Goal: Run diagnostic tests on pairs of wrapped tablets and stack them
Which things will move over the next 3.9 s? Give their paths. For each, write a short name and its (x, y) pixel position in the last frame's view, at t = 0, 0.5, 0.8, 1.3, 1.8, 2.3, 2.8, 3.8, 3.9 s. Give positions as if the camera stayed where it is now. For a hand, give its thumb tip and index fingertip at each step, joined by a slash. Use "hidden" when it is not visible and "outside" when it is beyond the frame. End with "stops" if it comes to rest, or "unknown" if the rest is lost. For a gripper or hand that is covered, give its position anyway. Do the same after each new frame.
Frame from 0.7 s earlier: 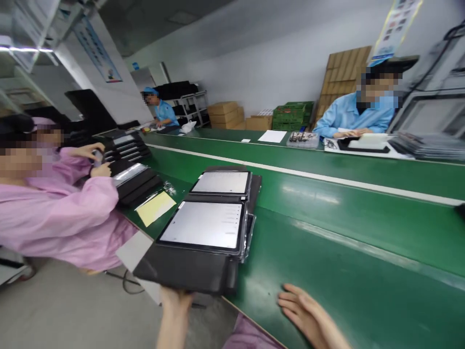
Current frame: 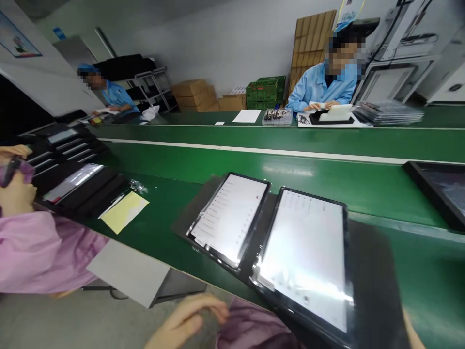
left hand: (202, 314)/(226, 310) (224, 246)/(231, 228) (234, 261)/(239, 232) (219, 263)/(228, 219) (224, 271)/(236, 233) (227, 270)/(238, 233) (220, 243)/(234, 214) (208, 221)/(225, 204) (228, 208)/(237, 195)

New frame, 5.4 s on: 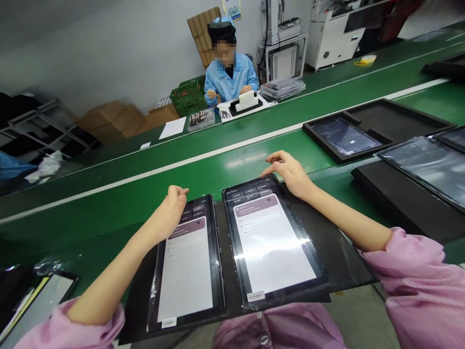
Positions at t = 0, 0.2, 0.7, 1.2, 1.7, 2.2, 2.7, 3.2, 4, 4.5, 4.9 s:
plastic-wrapped tablet: (187, 262) (188, 263) (185, 266) (193, 239) (188, 269) stops
left hand: (187, 193)/(188, 198) (204, 201)/(202, 205) (202, 205)/(201, 204) (203, 202)/(203, 198) (206, 188)/(206, 193) (212, 222)/(219, 217) (211, 218)/(219, 215) (208, 231)/(212, 201) (195, 223)/(202, 198) (143, 241)/(152, 232) (156, 218)/(170, 212)
right hand: (271, 163)/(259, 178) (266, 163)/(255, 167) (250, 171)/(263, 178) (250, 176)/(262, 169) (268, 173)/(264, 167) (282, 197)/(285, 195) (282, 198)/(285, 193) (284, 200)/(283, 192) (291, 236)/(276, 228) (299, 219)/(294, 218) (307, 208)/(303, 212)

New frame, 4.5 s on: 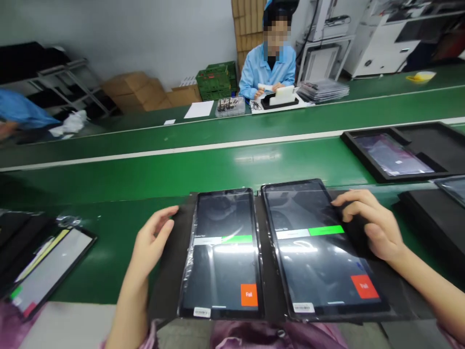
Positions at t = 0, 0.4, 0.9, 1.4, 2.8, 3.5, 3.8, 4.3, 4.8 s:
left hand: (176, 215)/(181, 208) (191, 195)/(199, 191) (199, 219)/(202, 193) (197, 238)/(202, 193) (185, 199)/(199, 206) (186, 199)/(199, 207) (188, 198)/(199, 206) (174, 280)/(176, 241) (180, 263)/(194, 226)
right hand: (368, 229)/(346, 226) (371, 219)/(354, 222) (367, 216)/(354, 221) (363, 216)/(354, 221) (363, 208)/(359, 217) (362, 207)/(357, 217) (363, 205)/(356, 217) (363, 202)/(357, 215) outside/(302, 304)

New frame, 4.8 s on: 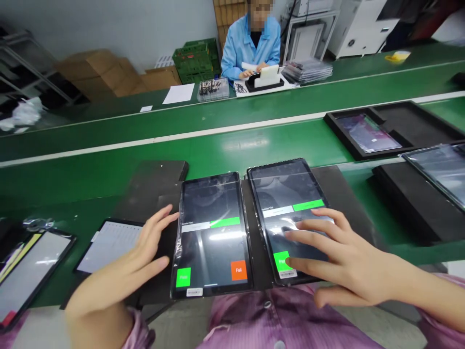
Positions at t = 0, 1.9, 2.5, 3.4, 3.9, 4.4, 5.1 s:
black foam tray: (256, 235) (237, 212) (293, 206) (419, 191) stops
plastic-wrapped tablet: (212, 234) (205, 216) (297, 200) outside stops
plastic-wrapped tablet: (294, 219) (283, 217) (377, 202) outside outside outside hidden
right hand: (308, 312)/(285, 273) (359, 214)/(344, 222) unknown

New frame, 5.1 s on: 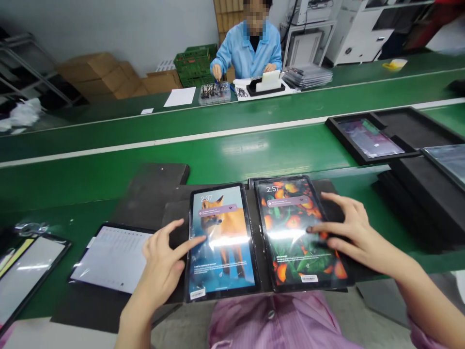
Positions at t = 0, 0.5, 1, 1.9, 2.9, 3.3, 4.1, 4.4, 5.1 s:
left hand: (183, 261)/(198, 241) (174, 260)/(177, 221) (175, 264)/(181, 224) (164, 275)/(185, 237) (153, 302)/(198, 256) (153, 291)/(192, 240) (177, 227)/(190, 206) (243, 212)/(242, 183) (220, 200)/(226, 195)
right hand: (326, 235)/(313, 228) (329, 201)/(319, 181) (330, 204)/(320, 181) (377, 237)/(326, 225) (395, 248)/(337, 221) unknown

